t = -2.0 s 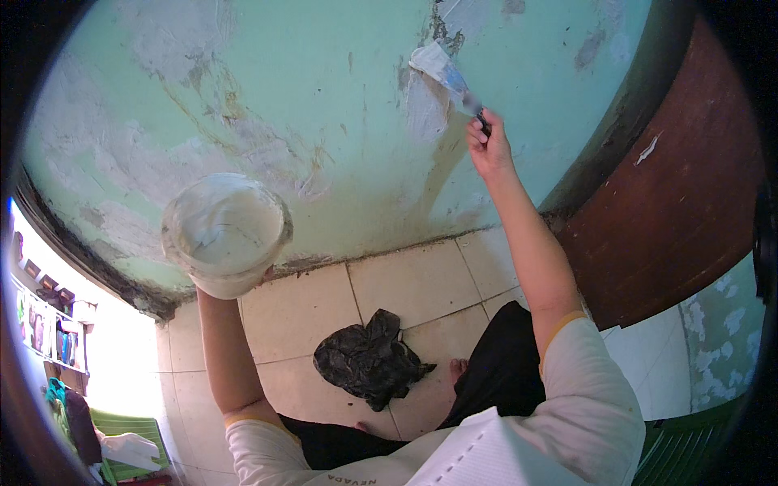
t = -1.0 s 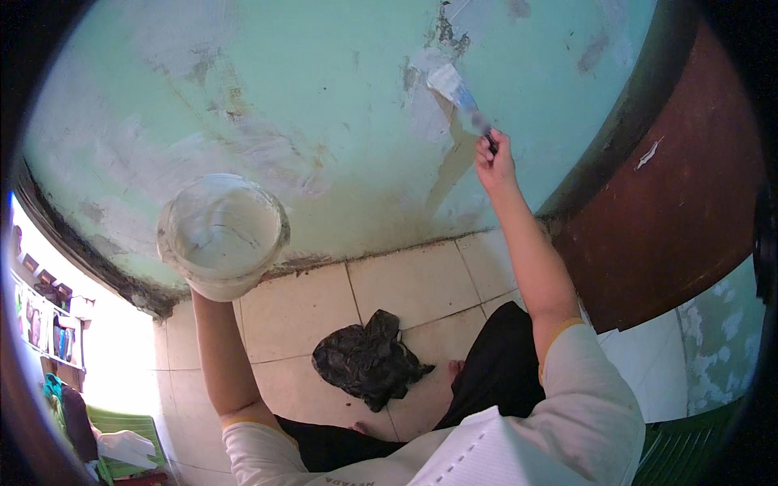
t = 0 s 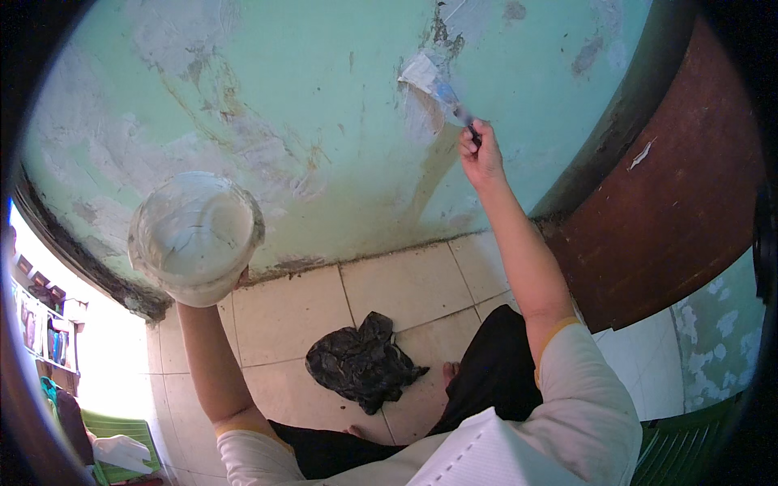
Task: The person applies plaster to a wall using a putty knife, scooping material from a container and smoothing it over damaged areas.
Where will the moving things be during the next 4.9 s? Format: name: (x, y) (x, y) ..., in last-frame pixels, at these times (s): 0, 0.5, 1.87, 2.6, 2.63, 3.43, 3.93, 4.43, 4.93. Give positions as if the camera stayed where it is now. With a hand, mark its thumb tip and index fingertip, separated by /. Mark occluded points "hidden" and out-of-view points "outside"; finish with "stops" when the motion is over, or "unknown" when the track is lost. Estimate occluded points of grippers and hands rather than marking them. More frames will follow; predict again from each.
plastic plaster tub: (196, 238) (201, 234) (200, 237) (205, 236) (206, 234) (192, 240) (175, 243) (155, 243) (141, 245)
putty knife: (444, 94) (437, 98) (500, 111) (470, 59) (473, 61) (484, 43) (453, 37) (475, 49) (479, 71)
left hand: (150, 244)/(177, 209) (150, 250)/(168, 205) (165, 236)/(173, 204) (164, 242)/(168, 208) (161, 244)/(167, 207) (155, 255)/(171, 208) (148, 242)/(168, 204) (120, 245)/(165, 208) (103, 256)/(160, 206)
right hand: (479, 123)/(476, 125) (480, 122)/(477, 123) (525, 136)/(523, 140) (501, 93)/(495, 95) (502, 96)/(496, 97) (503, 90)/(511, 71) (471, 81)/(473, 60) (493, 95)/(498, 74) (475, 120)/(486, 95)

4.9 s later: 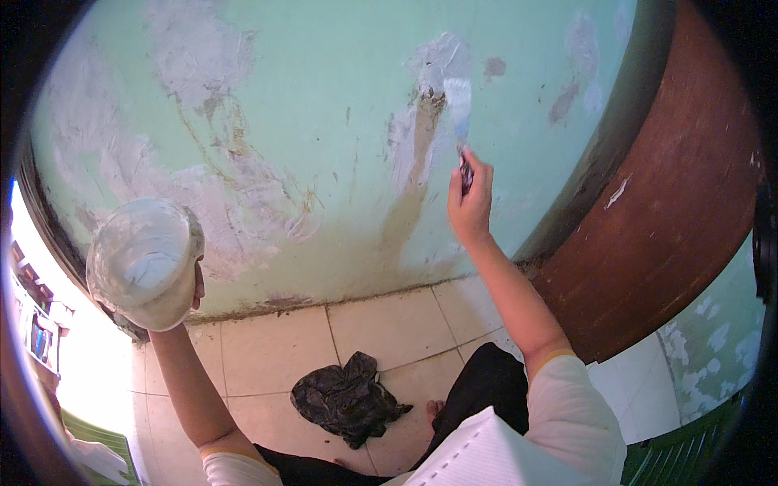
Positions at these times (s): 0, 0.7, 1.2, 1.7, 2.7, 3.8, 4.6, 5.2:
plastic plaster tub: (146, 262) (136, 263) (124, 265) (120, 271) (112, 277) (124, 267) (136, 262) (130, 269)
putty knife: (461, 125) (453, 92) (448, 123) (443, 127) (444, 103) (412, 152) (451, 118) (453, 161)
left hand: (108, 265)/(167, 229) (102, 259)/(156, 222) (91, 266)/(150, 228) (83, 282)/(138, 229) (81, 282)/(109, 241) (98, 272)/(150, 232) (103, 256)/(164, 224) (94, 272)/(148, 242)
right hand: (456, 171)/(466, 148) (440, 140)/(456, 112) (433, 169)/(448, 144) (424, 169)/(440, 147) (427, 146)/(447, 122) (406, 198)/(416, 172) (440, 162)/(453, 137) (444, 206)/(457, 181)

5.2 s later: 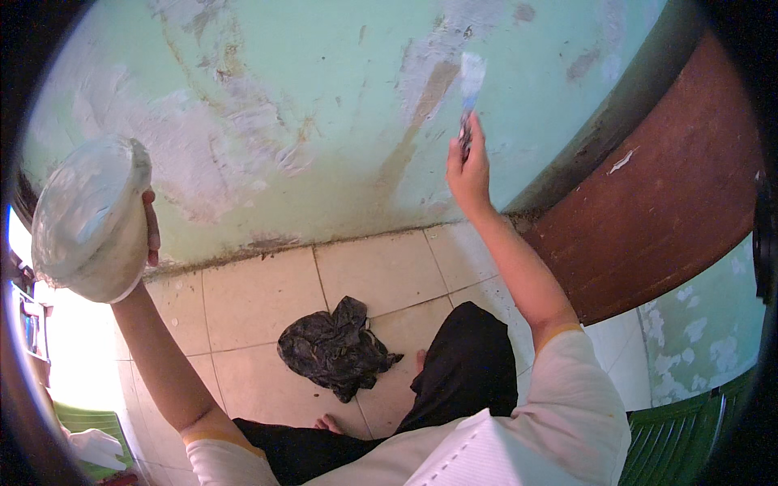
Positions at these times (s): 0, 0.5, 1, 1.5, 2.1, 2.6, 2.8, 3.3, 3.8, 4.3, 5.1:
plastic plaster tub: (94, 219) (65, 232) (57, 241) (83, 219) (92, 213) (97, 209) (89, 214) (86, 219) (94, 216) (87, 216) (84, 221)
putty knife: (468, 98) (419, 167) (409, 172) (464, 68) (449, 91) (453, 88) (472, 87) (436, 95) (427, 101) (430, 116) (467, 60)
left hand: (55, 232)/(115, 180) (50, 240)/(102, 178) (30, 259)/(73, 179) (50, 243)/(115, 166) (50, 227)/(120, 161) (51, 232)/(118, 147) (43, 239)/(108, 151) (48, 234)/(102, 163) (53, 228)/(114, 159) (49, 226)/(105, 157) (47, 220)/(101, 161)
right hand: (455, 144)/(470, 121) (415, 209)/(427, 182) (408, 206)/(419, 181) (446, 111)/(464, 86) (440, 137)/(453, 109) (440, 128)/(455, 104) (456, 125)/(474, 104) (424, 133)/(439, 111) (413, 140)/(432, 117) (414, 157)/(432, 134) (447, 103)/(468, 82)

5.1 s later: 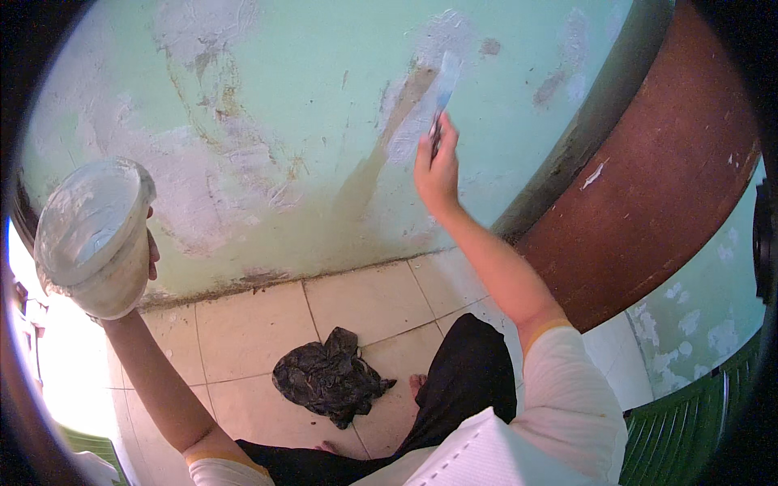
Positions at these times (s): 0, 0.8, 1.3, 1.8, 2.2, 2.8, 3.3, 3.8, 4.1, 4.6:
plastic plaster tub: (96, 237) (102, 230) (100, 225) (114, 222) (125, 218) (129, 219) (138, 216) (139, 214) (142, 215) (149, 215)
putty knife: (442, 97) (451, 47) (432, 52) (497, 67) (491, 83) (505, 85) (483, 71) (498, 65) (485, 100) (479, 97)
left hand: (60, 229)/(114, 182) (67, 231)/(123, 184) (62, 230)/(124, 178) (77, 224)/(138, 179) (96, 206)/(149, 185) (96, 210)/(153, 184) (108, 206)/(164, 186) (102, 209)/(162, 177) (102, 211)/(163, 179) (106, 208)/(168, 182)
right hand: (425, 139)/(444, 118) (437, 79)/(449, 63) (419, 91)/(433, 70) (479, 94)/(494, 81) (474, 113)/(490, 97) (499, 113)/(494, 112) (480, 88)/(471, 101) (501, 86)/(489, 96) (489, 123)/(479, 135) (484, 120)/(475, 133)

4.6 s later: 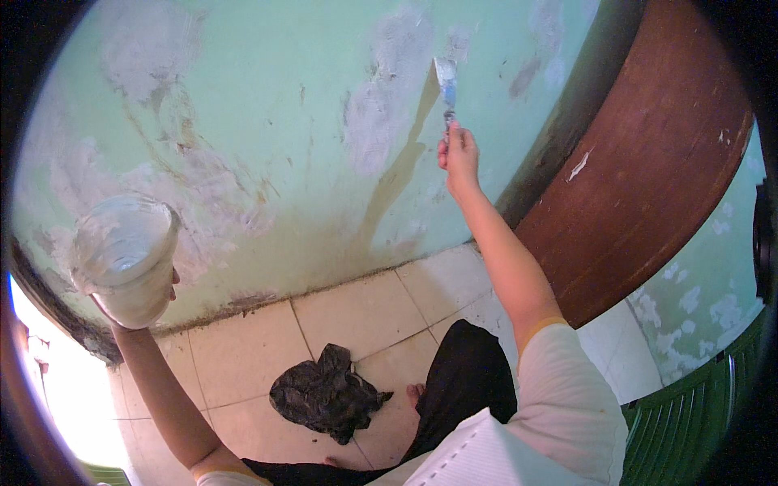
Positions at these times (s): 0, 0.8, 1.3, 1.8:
putty knife: (447, 96) (461, 63) (473, 76) (471, 58)
right hand: (454, 120)/(447, 135) (467, 88)/(455, 104) (478, 99)/(459, 114) (474, 85)/(458, 103)

